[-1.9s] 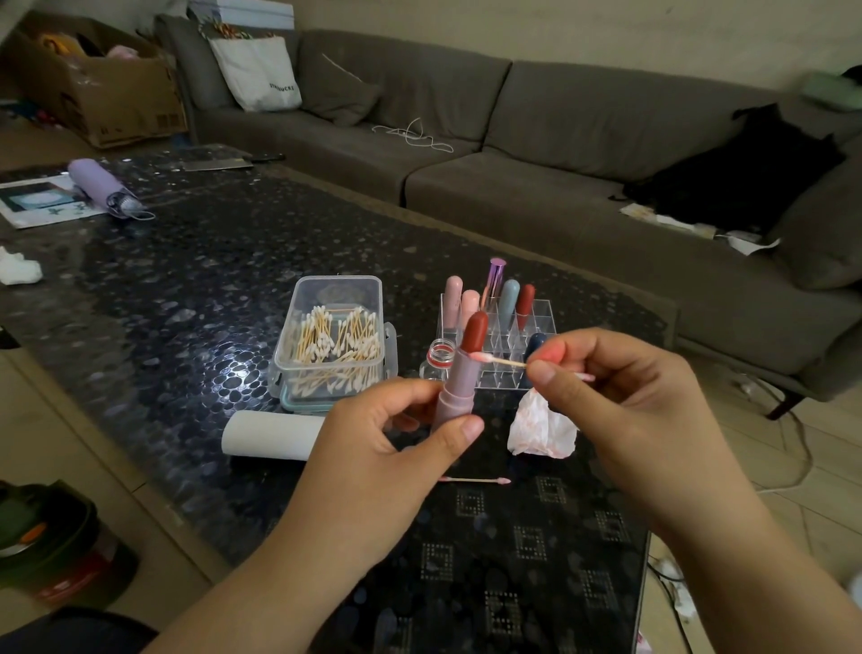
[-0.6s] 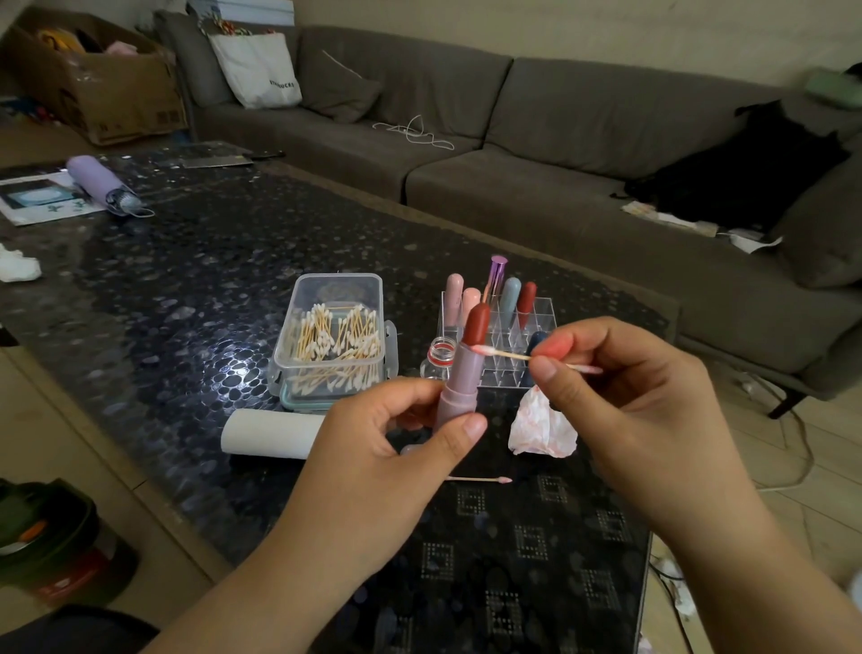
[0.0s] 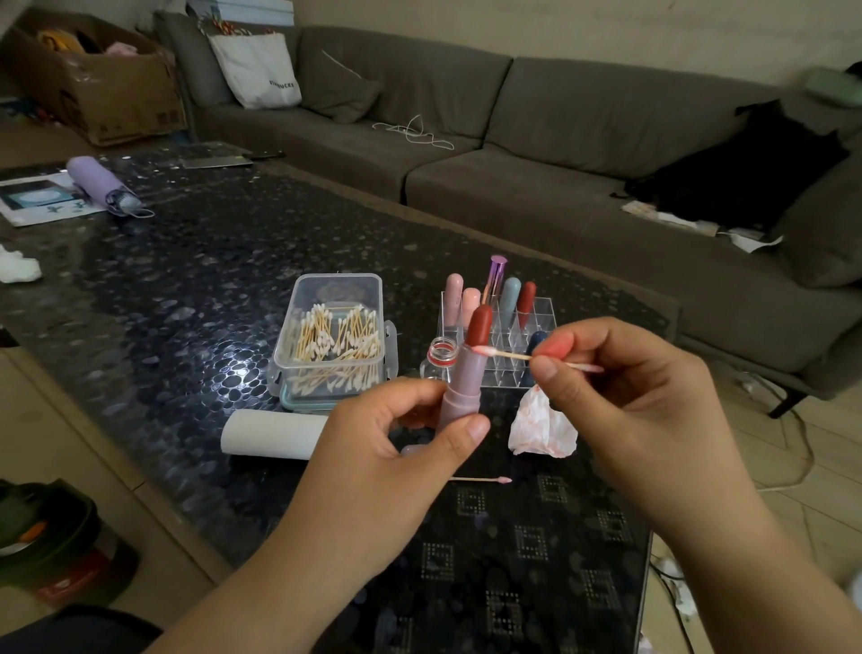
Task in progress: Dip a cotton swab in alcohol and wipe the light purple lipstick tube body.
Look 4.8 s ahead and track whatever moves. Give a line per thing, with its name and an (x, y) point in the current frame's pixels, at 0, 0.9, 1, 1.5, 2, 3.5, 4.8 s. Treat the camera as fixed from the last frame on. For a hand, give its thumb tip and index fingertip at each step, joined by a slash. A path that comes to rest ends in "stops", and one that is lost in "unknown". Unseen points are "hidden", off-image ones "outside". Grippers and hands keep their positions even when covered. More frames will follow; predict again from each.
cotton swab with pink-stained tips: (533, 359) (554, 355) (556, 355) (556, 350) (549, 353) (558, 354) (559, 354)
left hand: (504, 417)/(493, 401) (496, 431)/(507, 395) (501, 433)/(510, 388) (458, 390)/(505, 398) (469, 405)/(490, 427) (473, 406)/(512, 417) (484, 418)/(512, 420)
right hand: (526, 373)/(529, 363) (541, 369)/(546, 359) (548, 365)/(551, 362) (551, 364)/(551, 357) (549, 367)/(541, 354) (547, 361)/(552, 364) (551, 363)/(560, 372)

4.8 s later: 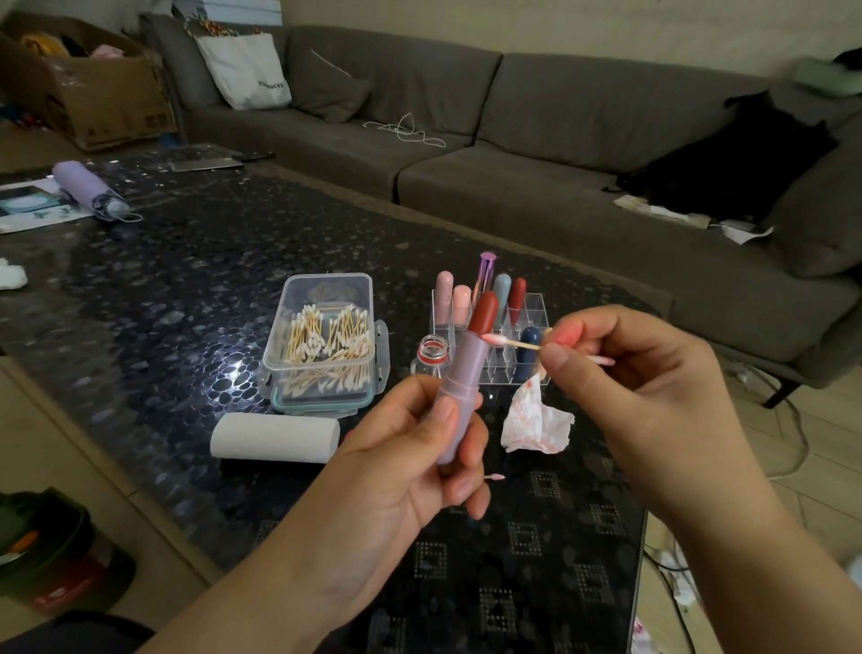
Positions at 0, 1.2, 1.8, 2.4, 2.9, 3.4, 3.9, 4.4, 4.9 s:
light purple lipstick tube: (463, 376) (457, 372) (448, 370) (447, 370) (444, 369) (448, 371) (440, 371) (430, 363) (440, 366)
cotton swab with pink-stained tips: (543, 349) (532, 357) (525, 349) (515, 354) (507, 379) (513, 351) (507, 360) (500, 378) (505, 359)
left hand: (467, 415)/(497, 417) (443, 392)/(498, 412) (448, 383)/(492, 404) (454, 393)/(491, 402) (439, 392)/(484, 407) (445, 396)/(487, 411) (454, 394)/(463, 418) (416, 377)/(450, 408) (431, 388)/(456, 408)
right hand: (535, 359)/(543, 368) (540, 369)/(527, 372) (529, 363)/(518, 357) (516, 368)/(510, 363) (500, 388)/(502, 390) (512, 365)/(514, 366) (504, 370)/(507, 380) (495, 392)/(497, 397) (505, 372)/(502, 372)

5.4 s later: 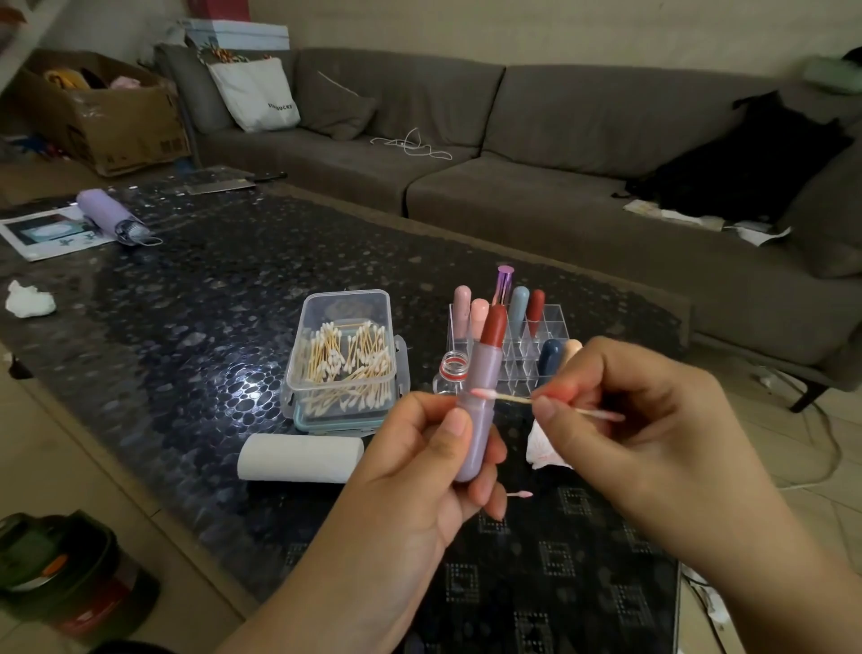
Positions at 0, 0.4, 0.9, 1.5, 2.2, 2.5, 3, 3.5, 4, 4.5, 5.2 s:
cotton swab with pink-stained tips: (540, 402) (543, 396) (535, 399) (532, 405) (543, 384) (540, 379) (529, 412) (536, 381) (533, 401) (540, 381) (530, 401)
left hand: (469, 416)/(488, 424) (475, 421)/(491, 418) (507, 439)/(500, 406) (483, 397)/(510, 421) (469, 421)/(503, 447) (477, 426)/(504, 450) (496, 417)/(491, 428) (490, 427)/(481, 428) (468, 428)/(490, 419) (509, 419)/(481, 387) (476, 419)/(496, 402)
right hand: (536, 414)/(540, 421) (541, 406)/(545, 417) (531, 410)/(537, 418) (529, 417)/(532, 426) (540, 394)/(544, 403) (540, 390)/(544, 399) (519, 421)/(532, 433) (534, 392)/(536, 395) (528, 409)/(536, 418) (539, 394)/(545, 400) (526, 410)/(532, 418)

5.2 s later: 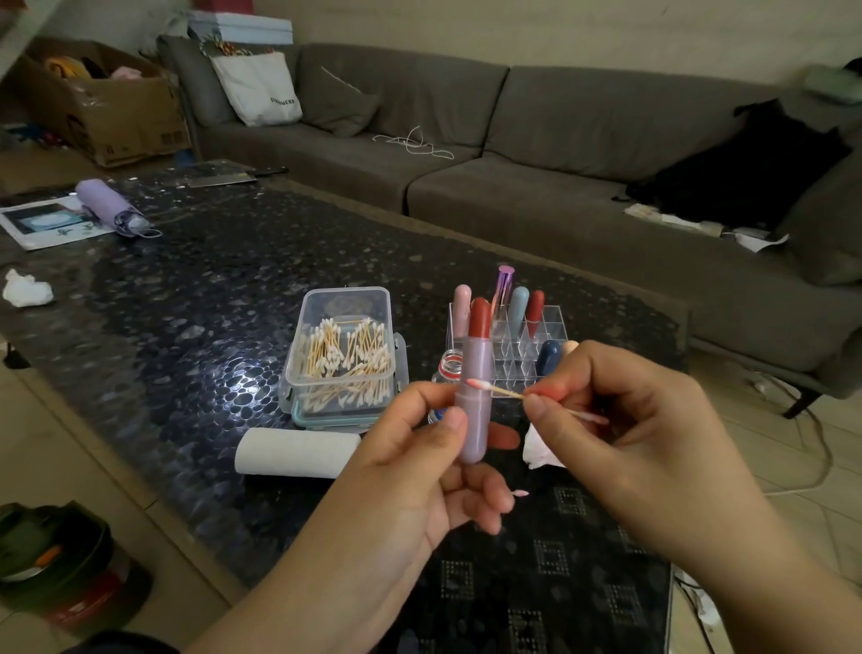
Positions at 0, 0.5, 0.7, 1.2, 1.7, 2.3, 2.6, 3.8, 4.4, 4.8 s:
cotton swab with pink-stained tips: (531, 399) (546, 399) (551, 371) (541, 406) (544, 381) (549, 374) (548, 371) (535, 396) (552, 386) (552, 373)
left hand: (476, 416)/(496, 400) (485, 429)/(515, 421) (490, 432)/(505, 416) (491, 438)/(491, 434) (488, 436)/(478, 416) (478, 432)/(482, 405) (490, 410)/(484, 408) (492, 396)/(495, 398) (474, 420)/(509, 409) (488, 409)/(504, 410)
right hand: (527, 408)/(532, 416) (541, 408)/(549, 419) (541, 384)/(553, 391) (533, 414)/(542, 428) (540, 393)/(545, 408) (539, 384)/(553, 394) (547, 383)/(547, 395) (530, 404)/(536, 416) (548, 397)/(554, 403) (547, 384)/(553, 391)

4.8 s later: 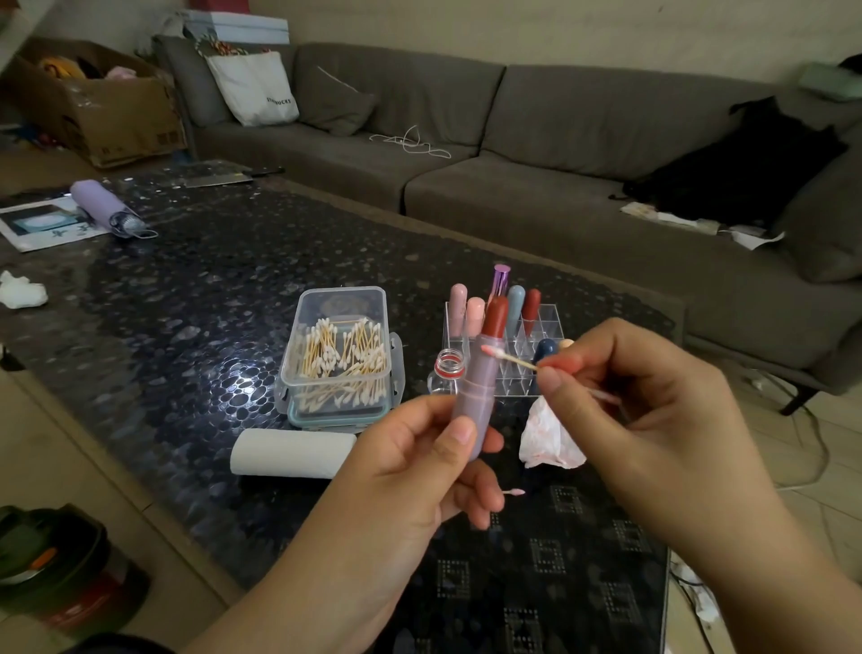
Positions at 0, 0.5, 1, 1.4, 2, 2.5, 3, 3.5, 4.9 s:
cotton swab with pink-stained tips: (544, 371) (529, 387) (536, 389) (529, 395) (531, 390) (539, 383) (538, 389) (524, 393) (550, 390)
left hand: (481, 408)/(497, 409) (489, 441)/(481, 422) (496, 437)/(481, 422) (490, 435)/(463, 414) (478, 423)/(479, 405) (481, 423)/(513, 423) (498, 412)/(523, 410) (479, 424)/(512, 420) (484, 429)/(507, 410)
right hand: (539, 383)/(546, 389) (528, 395)/(527, 409) (534, 387)/(531, 403) (525, 392)/(532, 416) (522, 393)/(526, 405) (539, 387)/(523, 389) (525, 389)/(523, 403) (511, 394)/(512, 411) (535, 387)/(535, 408)

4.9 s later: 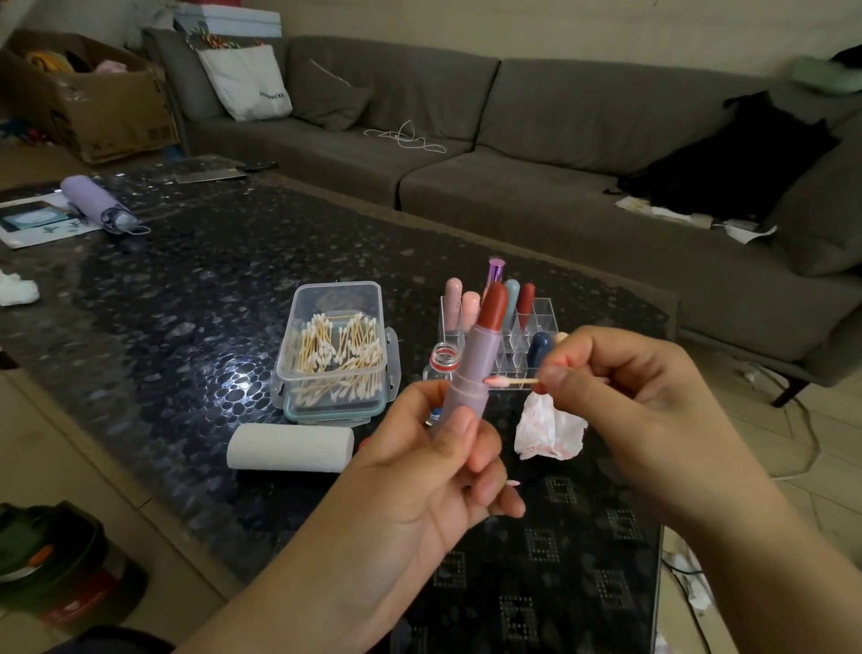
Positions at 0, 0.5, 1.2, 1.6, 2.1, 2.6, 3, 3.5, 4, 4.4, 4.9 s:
cotton swab with pink-stained tips: (543, 380) (528, 387) (534, 386) (525, 390) (540, 389) (536, 390) (526, 381) (523, 385) (542, 382) (531, 393) (536, 389)
left hand: (478, 419)/(501, 401) (518, 435)/(506, 411) (504, 440)/(497, 411) (473, 412)/(522, 419) (482, 425)/(514, 432) (505, 441)/(522, 424) (473, 417)/(513, 422) (469, 409)/(523, 420) (469, 398)/(524, 410) (476, 406)/(507, 409) (460, 392)/(499, 404)
right hand: (529, 377)/(528, 398) (522, 386)/(515, 404) (523, 384)/(520, 404) (520, 389)/(516, 408) (546, 385)/(524, 404) (535, 387)/(522, 407) (519, 389)/(516, 398) (509, 395)/(516, 401) (547, 386)/(537, 400) (533, 395)/(528, 408) (537, 389)/(535, 409)

